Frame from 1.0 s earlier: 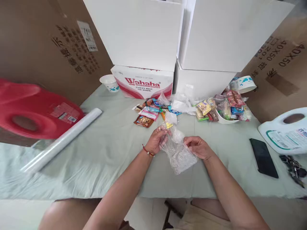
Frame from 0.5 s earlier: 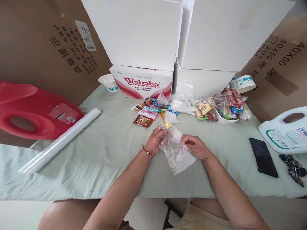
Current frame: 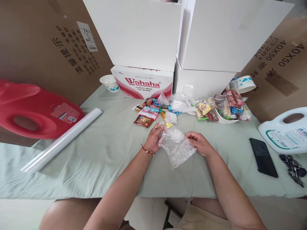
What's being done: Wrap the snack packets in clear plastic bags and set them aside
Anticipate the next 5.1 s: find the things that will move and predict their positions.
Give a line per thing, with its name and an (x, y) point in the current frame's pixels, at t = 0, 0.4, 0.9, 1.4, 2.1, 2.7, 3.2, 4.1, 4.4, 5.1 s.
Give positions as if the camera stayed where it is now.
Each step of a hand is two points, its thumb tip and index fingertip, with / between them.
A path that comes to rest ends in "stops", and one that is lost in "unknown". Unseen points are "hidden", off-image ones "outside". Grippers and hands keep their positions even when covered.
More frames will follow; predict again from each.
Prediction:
clear plastic wrap sheet: (177, 147) (176, 144) (175, 138) (176, 137) (193, 174) (187, 158) (185, 158) (182, 158) (175, 168) (178, 169)
white bowl of snack packets: (229, 110) (229, 110) (229, 110) (229, 110) (229, 110) (229, 110) (229, 110) (229, 110) (231, 111) (238, 104)
left hand: (165, 126)/(161, 129) (162, 124)/(159, 129) (157, 122)/(155, 124) (153, 122)/(153, 127) (176, 140)/(176, 146) (175, 142)/(174, 146) (177, 142)/(177, 150) (175, 141)/(171, 145) (154, 146)/(153, 151) (159, 154)/(158, 159)
right hand: (186, 139)/(186, 141) (187, 140)/(187, 141) (192, 138)/(192, 138) (199, 138)/(201, 137) (204, 148)/(201, 146) (190, 142)/(191, 145) (183, 145)/(183, 144) (192, 147)/(188, 144) (220, 127)/(220, 119) (242, 114)/(241, 113)

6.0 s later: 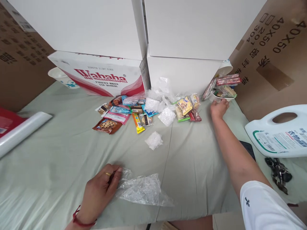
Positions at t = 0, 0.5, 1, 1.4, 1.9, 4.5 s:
bundle of yellow and red snack packets: (189, 107) (189, 107) (189, 107) (187, 106) (205, 116) (215, 94)

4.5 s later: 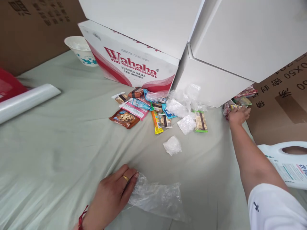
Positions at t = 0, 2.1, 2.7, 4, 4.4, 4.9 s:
clear plastic wrap sheet: (157, 199) (127, 202) (131, 168) (123, 176) (132, 179) (129, 186)
bundle of yellow and red snack packets: (231, 109) (226, 114) stops
left hand: (136, 176)/(137, 179) (104, 166)/(105, 174) (88, 145)/(88, 149) (111, 141)/(107, 154) (96, 135)/(95, 146) (61, 135)/(71, 147)
right hand: (235, 108)/(239, 105) (181, 124)/(181, 123) (164, 189)/(160, 185) (120, 160)/(112, 157) (153, 198)/(136, 199) outside

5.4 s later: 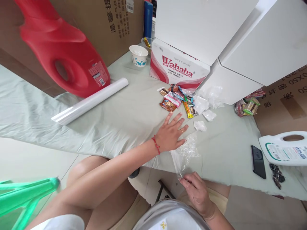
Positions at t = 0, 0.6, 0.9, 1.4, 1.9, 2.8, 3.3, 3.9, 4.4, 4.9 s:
clear plastic wrap sheet: (185, 153) (185, 148) (180, 144) (180, 154) (179, 154) (178, 155) (178, 155) (178, 155) (178, 155) (178, 148)
small white plastic wad: (200, 126) (200, 126) (200, 126) (200, 126) (200, 126) (201, 117) hidden hidden hidden hidden
bunch of crumpled white plastic: (207, 100) (207, 100) (207, 100) (207, 100) (207, 100) (207, 100) (205, 97) (221, 101) (224, 103) (228, 107)
left hand: (185, 140)/(186, 127) (180, 132)/(174, 136) (169, 116)/(163, 123) (163, 137)/(169, 126) (169, 128)/(165, 136) (169, 141)/(172, 138) (169, 138)/(172, 134) (170, 137)/(174, 133) (172, 138)/(175, 131) (171, 130)/(173, 124)
right hand: (187, 183)/(178, 179) (194, 175)/(187, 170) (209, 177)/(202, 171) (198, 169)/(203, 153) (198, 143)/(195, 143) (203, 119)/(202, 115) (198, 101)/(199, 96) (211, 97)/(209, 95) (210, 106)/(209, 103) (164, 195)/(155, 179)

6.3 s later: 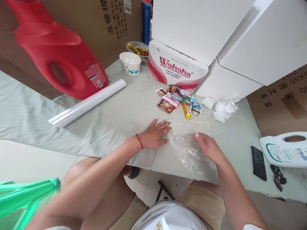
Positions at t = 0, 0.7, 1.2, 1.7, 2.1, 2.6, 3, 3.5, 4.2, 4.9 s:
clear plastic wrap sheet: (187, 147) (187, 147) (183, 150) (178, 149) (181, 149) (179, 151) stops
yellow snack bar: (186, 111) (186, 111) (186, 111) (186, 111) (186, 111) (188, 114) (179, 97) (204, 125) (178, 138) (176, 141)
blue biscuit packet: (185, 94) (185, 94) (185, 94) (185, 94) (185, 94) (185, 94) (190, 100) (197, 111) (174, 140) (178, 140)
left hand: (168, 140)/(172, 129) (172, 126)/(171, 130) (171, 130)/(171, 126) (172, 132)/(172, 124) (171, 133)/(172, 123) (171, 133)/(173, 124) (171, 133)/(172, 124) (171, 133)/(172, 123) (169, 131)/(172, 123) (169, 130)/(172, 123)
right hand: (195, 136)/(193, 140) (168, 164)/(167, 168) (151, 172)/(147, 168) (189, 152)/(191, 140) (204, 127)/(202, 127) (191, 119)/(191, 117) (182, 101)/(181, 97) (195, 117)/(195, 115) (177, 143)/(179, 136) (178, 149)/(177, 134)

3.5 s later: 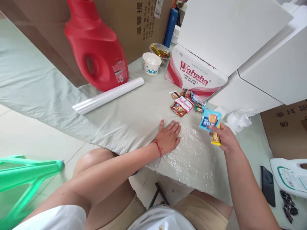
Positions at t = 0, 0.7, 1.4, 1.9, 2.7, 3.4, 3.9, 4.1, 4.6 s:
clear plastic wrap sheet: (188, 158) (188, 158) (188, 158) (188, 158) (187, 160) (191, 163) (186, 152) (183, 149) (188, 150)
yellow snack bar: (216, 135) (187, 144) (184, 146) (188, 146) (186, 145) (184, 148) (182, 150) (180, 145) (184, 146)
blue biscuit packet: (210, 119) (182, 145) (186, 146) (188, 147) (187, 147) (184, 149) (182, 148) (181, 149) (184, 150)
left hand: (181, 137)/(182, 127) (179, 135)/(182, 127) (179, 134)/(182, 127) (178, 134)/(181, 127) (172, 136)/(180, 127) (173, 153)/(176, 152) (171, 157)/(172, 162) (168, 147)/(167, 154) (175, 154)/(184, 150)
right hand: (208, 126)/(207, 124) (185, 149)/(188, 141) (185, 155)/(186, 140) (201, 131)/(201, 124) (200, 153)/(194, 151) (189, 185)/(187, 176) (193, 146)/(188, 146) (187, 138)/(183, 140) (189, 139)/(187, 141)

